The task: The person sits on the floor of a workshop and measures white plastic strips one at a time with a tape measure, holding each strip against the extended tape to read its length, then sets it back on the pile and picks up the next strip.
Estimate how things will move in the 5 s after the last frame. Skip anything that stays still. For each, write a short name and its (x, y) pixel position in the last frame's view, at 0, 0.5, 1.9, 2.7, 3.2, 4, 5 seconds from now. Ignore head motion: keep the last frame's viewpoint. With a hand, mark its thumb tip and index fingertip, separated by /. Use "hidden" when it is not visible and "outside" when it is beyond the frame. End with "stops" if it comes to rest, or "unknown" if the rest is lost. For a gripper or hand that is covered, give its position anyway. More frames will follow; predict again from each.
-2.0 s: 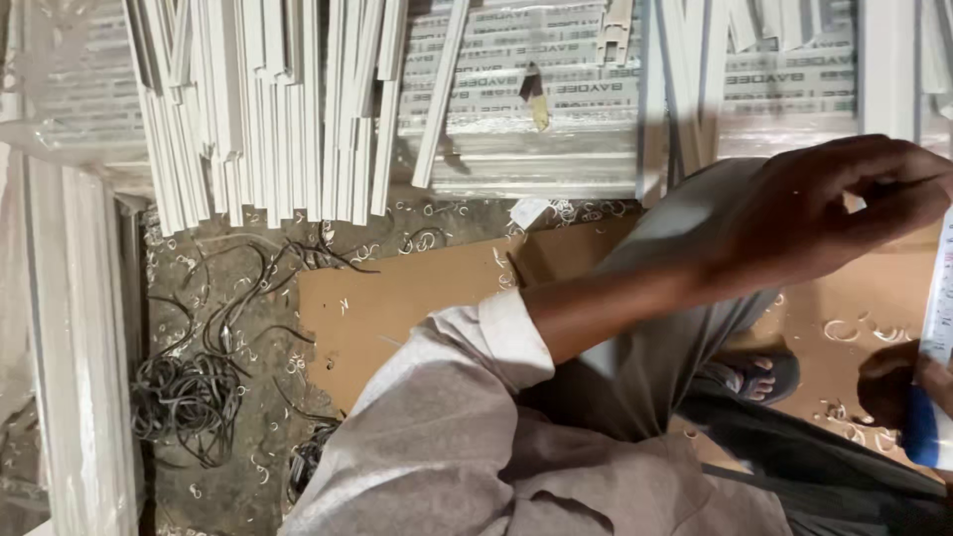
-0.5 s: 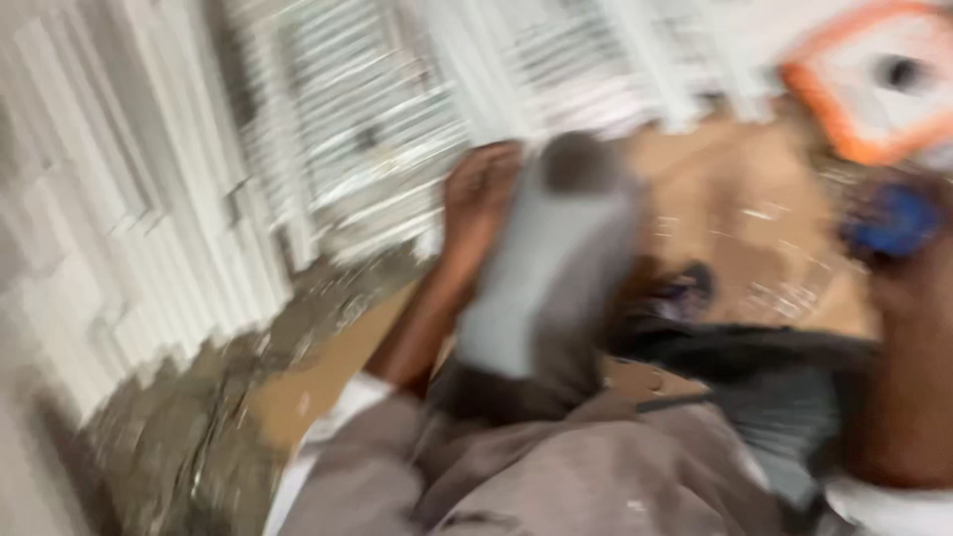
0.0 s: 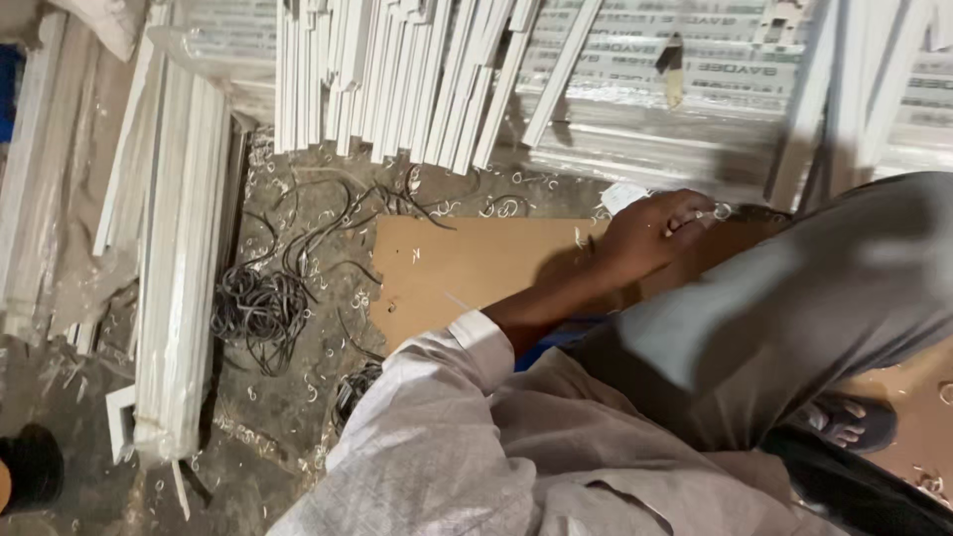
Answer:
left hand: (708, 226)/(715, 203) (939, 202)/outside outside unknown

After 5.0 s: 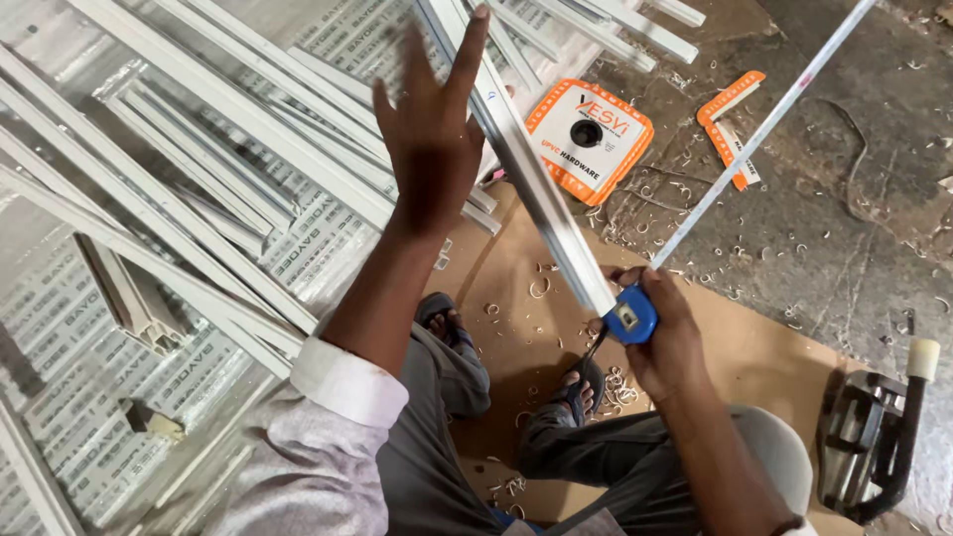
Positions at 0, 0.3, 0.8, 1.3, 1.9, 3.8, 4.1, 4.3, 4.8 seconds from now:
blue tape measure: (630, 316) (612, 321) (607, 337) (605, 335) (602, 335) (597, 334) (597, 322) (600, 324) (589, 314)
white plastic strip: (502, 127) (497, 115) (423, 66) (385, 21) (398, 23) (430, 102) (401, 118) (383, 127) (344, 104)
left hand: (447, 113)/(481, 32) (467, 114)/(482, 29) (417, 41)/(428, 46) (367, 29)/(387, 18) (374, 30)/(406, 29) (379, 48)/(401, 48) unknown
right hand: (654, 274)/(630, 282) (622, 279)/(599, 289) (597, 300)/(588, 321) (593, 300)/(587, 323) (589, 300)/(584, 324) (589, 304)/(579, 316) (577, 315)/(577, 325) (582, 320)/(585, 322) (587, 317)/(589, 321)

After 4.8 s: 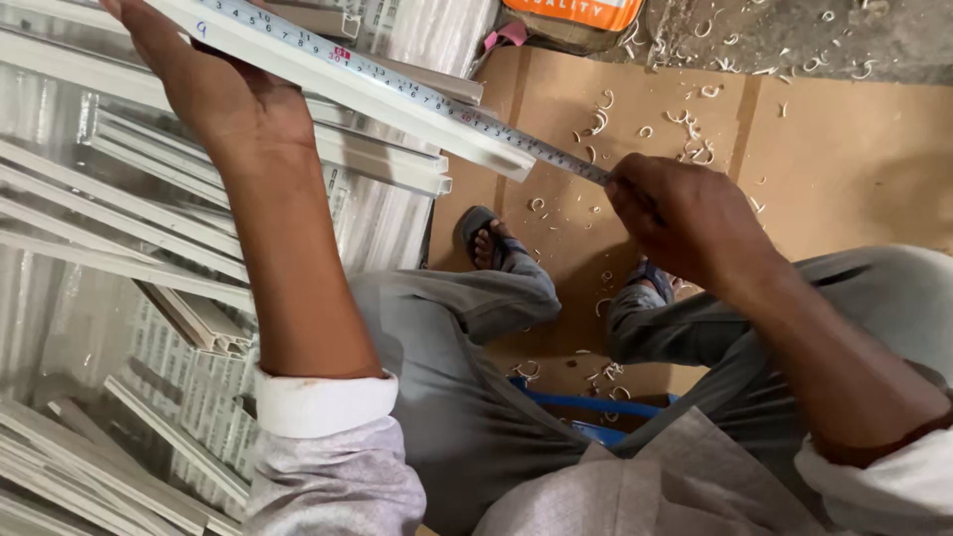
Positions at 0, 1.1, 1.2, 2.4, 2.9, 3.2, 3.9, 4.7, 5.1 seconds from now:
left hand: (122, 13)/outside (111, 9)/outside (110, 8)/outside (116, 12)/outside (113, 3)/outside (116, 7)/outside outside stops

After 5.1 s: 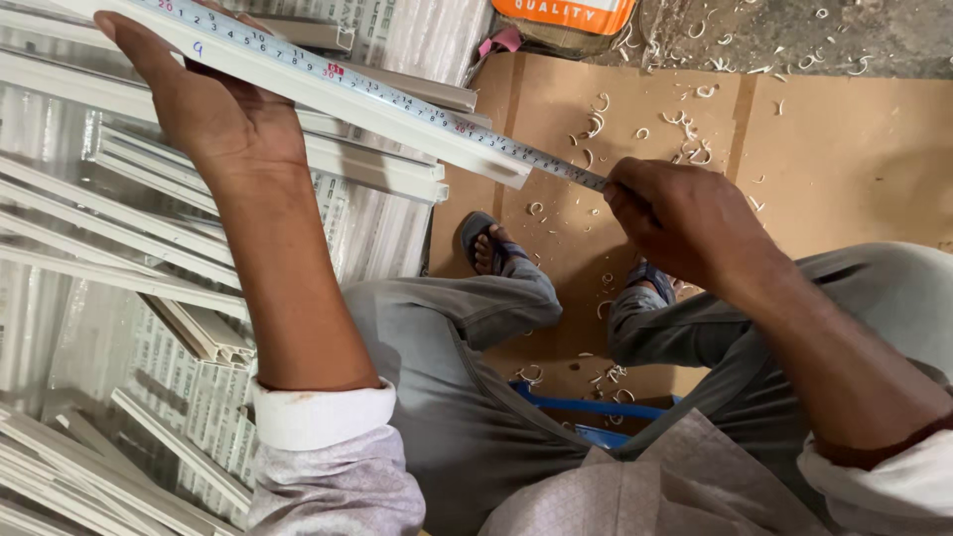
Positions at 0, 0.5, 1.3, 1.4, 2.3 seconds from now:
white plastic strip: (232, 57) (232, 55) (237, 55) (231, 50) (239, 34)
left hand: (102, 23)/outside (103, 24)/outside (105, 24)/outside (117, 30)/outside (148, 10)/outside

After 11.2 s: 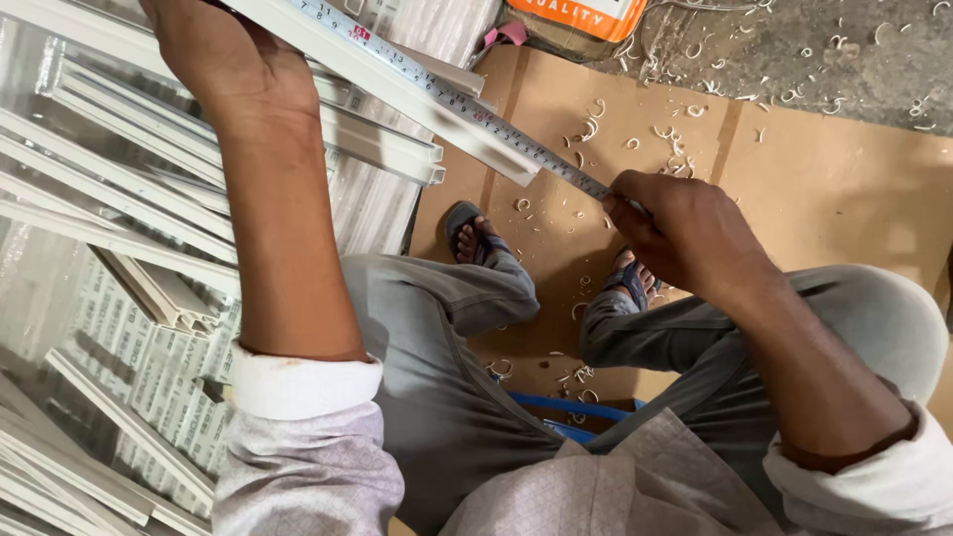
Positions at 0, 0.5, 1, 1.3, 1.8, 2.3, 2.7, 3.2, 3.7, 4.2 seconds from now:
blue tape measure: (622, 203) (623, 202) (623, 201) (628, 191) (627, 176) (636, 187) (649, 208) stops
white plastic strip: hidden hidden (291, 26) outside outside outside outside outside outside outside
right hand: (615, 207)/(618, 204) (614, 207)/(618, 205) (615, 211)/(623, 207) (614, 198)/(623, 198) (614, 176)/(622, 183) (623, 173)/(625, 186) (629, 175)/(623, 192) (627, 180)/(624, 196) (626, 178)/(620, 192) (627, 185)/(616, 191)

